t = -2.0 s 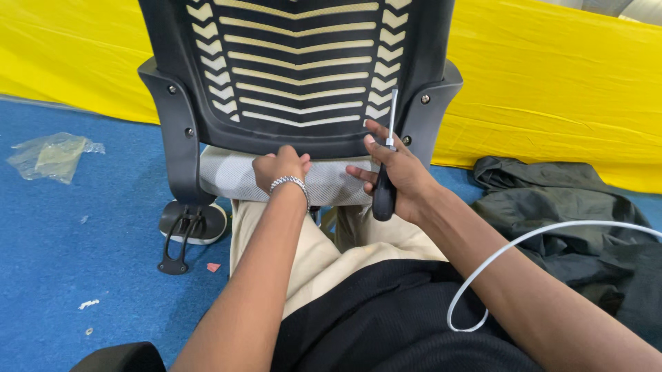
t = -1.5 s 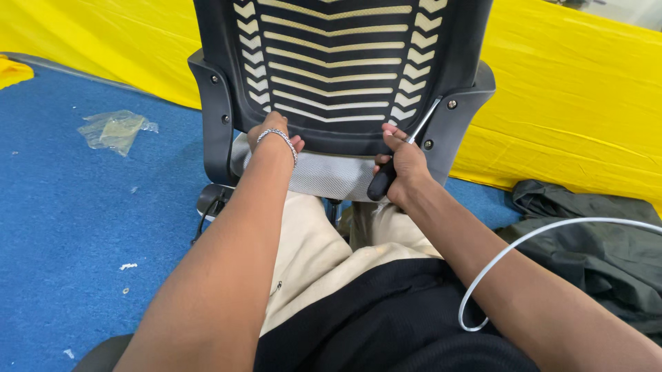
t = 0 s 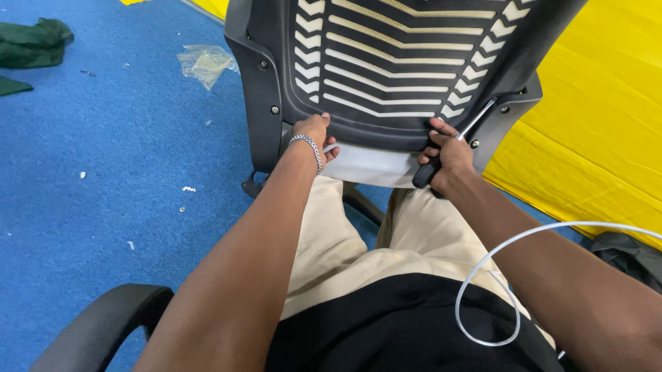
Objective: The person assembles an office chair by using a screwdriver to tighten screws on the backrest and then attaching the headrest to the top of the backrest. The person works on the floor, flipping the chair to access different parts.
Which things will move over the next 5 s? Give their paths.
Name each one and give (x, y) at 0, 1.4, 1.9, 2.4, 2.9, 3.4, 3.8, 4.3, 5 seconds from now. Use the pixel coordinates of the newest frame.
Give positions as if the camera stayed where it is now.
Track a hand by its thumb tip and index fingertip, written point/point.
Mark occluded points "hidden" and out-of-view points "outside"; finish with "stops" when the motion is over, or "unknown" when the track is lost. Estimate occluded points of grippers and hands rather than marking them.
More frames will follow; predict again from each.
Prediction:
black and grey mesh office chair: (383, 88) (404, 107) (396, 105) (377, 100) stops
black-handled screwdriver: (450, 147) (375, 171) (355, 176) (326, 163) (315, 165) (309, 174) (296, 180) (276, 173) (263, 174)
left hand: (326, 114)/(325, 125) (343, 156)/(341, 149) (311, 172)/(271, 162) (304, 161)/(328, 180) (290, 176)/(299, 182) (282, 185)/(291, 191) (266, 184)/(277, 194) (238, 181)/(249, 189) (224, 183)/(233, 190)
right hand: (434, 135)/(435, 124) (353, 161)/(349, 167) (331, 174)/(329, 173) (301, 164)/(310, 173) (296, 171)/(299, 170) (293, 183)/(293, 182) (280, 187)/(281, 186) (254, 173)/(257, 176) (244, 175)/(248, 178)

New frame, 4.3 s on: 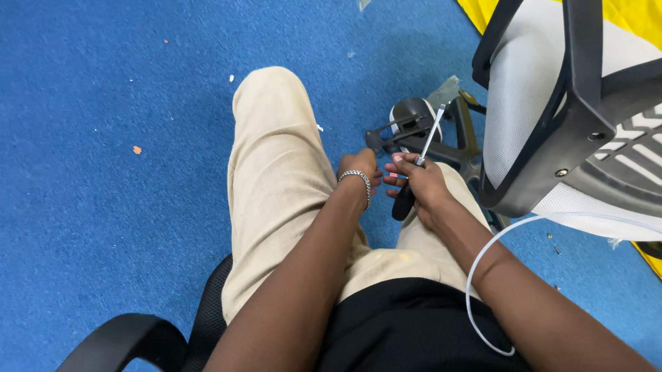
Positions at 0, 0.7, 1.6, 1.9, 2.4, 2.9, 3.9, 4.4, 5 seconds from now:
black-handled screwdriver: (420, 163) (395, 153) (386, 126) (385, 124) (384, 102) (391, 121) (408, 147) (426, 170) (407, 130)
grey mesh headrest with black bracket: (411, 125) (411, 125) (411, 125) (411, 125) (411, 125) (411, 125) (411, 125) (425, 134) (400, 94)
left hand: (369, 154)/(374, 164) (350, 148)/(356, 158) (348, 137)/(355, 143) (352, 126)/(361, 135) (346, 101)/(352, 112) (350, 114)/(355, 123) (356, 136)/(359, 143) (356, 131)/(358, 138) (378, 137)/(370, 128)
right hand: (397, 157)/(395, 158) (376, 148)/(375, 150) (368, 123)/(368, 125) (369, 122)/(367, 121) (368, 101)/(367, 101) (378, 116)/(377, 122) (397, 142)/(396, 142) (417, 164)/(417, 165) (393, 131)/(400, 130)

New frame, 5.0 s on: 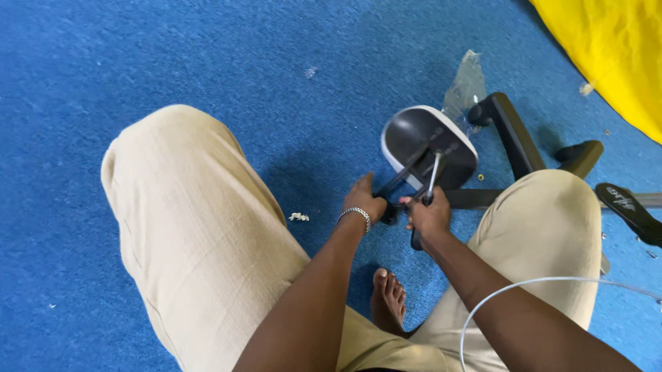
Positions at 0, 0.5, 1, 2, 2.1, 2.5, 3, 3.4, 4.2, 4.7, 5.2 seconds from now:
black-handled screwdriver: (427, 199) (391, 192) (375, 226) outside outside outside hidden hidden hidden hidden hidden
grey mesh headrest with black bracket: (424, 157) (337, 147) (275, 108) outside outside outside hidden hidden hidden hidden hidden
left hand: (379, 199)/(368, 173) (349, 178)/(360, 169) (325, 166)/(342, 142) outside/(333, 329) outside/(347, 368) outside unknown
right hand: (405, 198)/(416, 197) (367, 185)/(374, 180) (346, 207)/(351, 200) outside outside outside unknown

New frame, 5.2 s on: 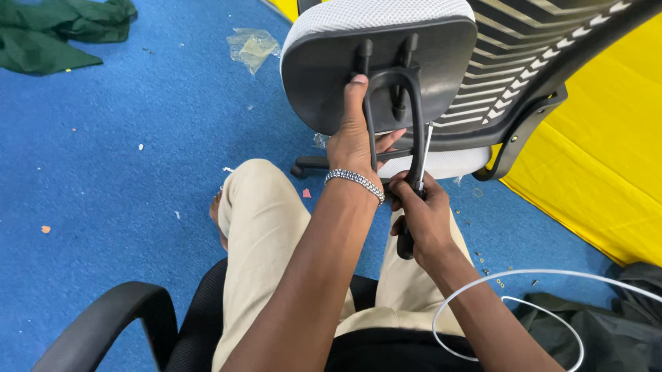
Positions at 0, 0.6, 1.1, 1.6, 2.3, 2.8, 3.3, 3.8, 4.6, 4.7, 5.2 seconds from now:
black and grey mesh office chair: (481, 93) (481, 93) (481, 93) (481, 93) (446, 55) (449, 60) (429, 89) (430, 84) (453, 96) (453, 96) (462, 105)
black-handled screwdriver: (419, 191) (486, 169) (532, 146) (557, 129) (483, 172) (450, 183) (455, 192) (443, 186) (427, 186) (426, 189) (441, 186)
grey mesh headrest with black bracket: (383, 83) (549, 33) outside outside (512, 100) (457, 109) (434, 148) (419, 133) (439, 92) stops
left hand: (363, 76)/(383, 106) (506, 37)/(495, 65) (516, 59)/(529, 53) (499, 44)/(505, 37) (369, 129)/(322, 142) (389, 157)/(363, 147) (368, 154)/(333, 145) (357, 111)/(336, 78) (373, 131)/(364, 117) (377, 139)/(373, 133) (384, 172)/(380, 167)
right hand: (395, 182)/(394, 182) (470, 146)/(468, 142) (515, 121)/(507, 119) (544, 100)/(535, 103) (465, 162)/(465, 161) (438, 174)/(437, 171) (437, 190)/(438, 184) (423, 185)/(421, 182) (417, 172)/(406, 179) (416, 173)/(406, 179) (435, 164)/(424, 182)

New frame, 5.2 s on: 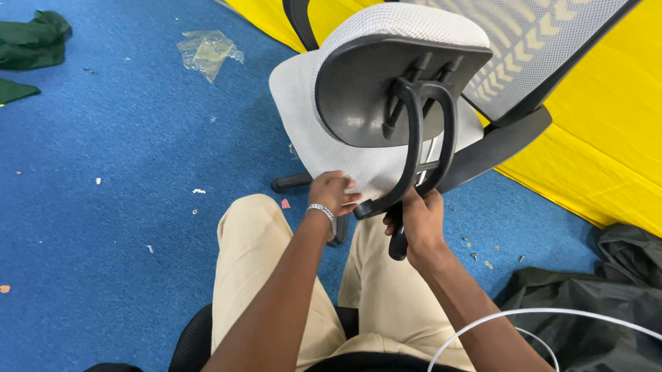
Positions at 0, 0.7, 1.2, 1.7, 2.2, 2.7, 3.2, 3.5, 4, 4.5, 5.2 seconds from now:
black and grey mesh office chair: (424, 98) (408, 97) (391, 103) (380, 100) (385, 102) (381, 102) (365, 103) (363, 109) (364, 113) (360, 103) (371, 86)
black-handled screwdriver: (412, 202) (436, 208) (420, 214) (414, 220) (400, 224) (426, 210) (431, 202) (465, 191) (517, 165) (506, 171) (485, 211)
grey mesh headrest with black bracket: (401, 93) (425, 122) (410, 126) (413, 130) (389, 143) (403, 144) (408, 123) (497, 122) (557, 144) (572, 140) (554, 202)
left hand: (348, 180)/(343, 172) (351, 157)/(345, 167) (357, 182)/(350, 195) (330, 152)/(331, 171) (272, 70)/(243, 58) (287, 91)/(271, 80) (273, 69)/(261, 64) (271, 72)/(259, 63) (266, 87)/(257, 70) (256, 92)/(244, 68) (231, 162)/(209, 146)
right hand: (403, 178)/(392, 198) (427, 191)/(423, 202) (410, 200)/(402, 206) (409, 202)/(400, 212) (393, 206)/(394, 208) (415, 202)/(417, 203) (424, 186)/(419, 189) (459, 179)/(465, 177) (512, 156)/(511, 147) (532, 154)/(500, 152) (497, 203)/(480, 191)

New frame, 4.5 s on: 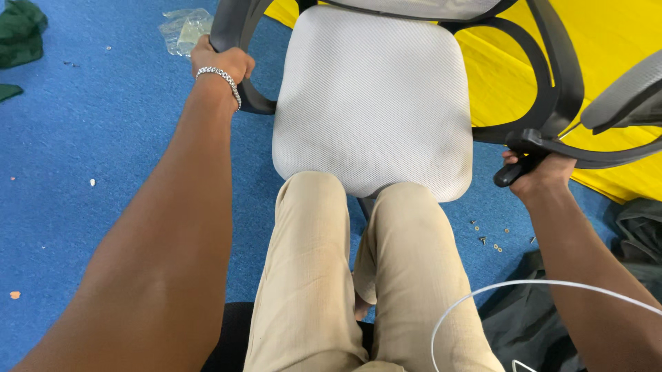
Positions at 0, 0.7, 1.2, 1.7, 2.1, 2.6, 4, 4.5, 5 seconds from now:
black and grey mesh office chair: (374, 83) (396, 62) (370, 95) (360, 196) (389, 272) (368, 213) (439, 338) stops
black-handled screwdriver: (540, 153) (515, 198) (481, 226) (505, 230) (525, 234) (620, 244) (494, 228) (504, 206) (489, 213)
grey mesh headrest with black bracket: (626, 114) (599, 188) (555, 206) (543, 193) (576, 203) (634, 128) (319, 216) (401, 303) outside
left hand: (247, 73)/(230, 44) (224, 157)/(198, 140) (198, 162)/(163, 172) (184, 204)/(166, 210) (231, 208)/(220, 221) (228, 191)/(225, 200) (325, 147)/(296, 152) (307, 294)/(220, 320) unknown
right hand: (573, 132)/(534, 131) (529, 189)/(509, 177) (502, 207)/(478, 202) (513, 211)/(501, 217) (540, 218)/(545, 230) (659, 201)/(594, 197) (475, 183)/(456, 214) (482, 198)/(463, 190) (453, 243)/(448, 200)

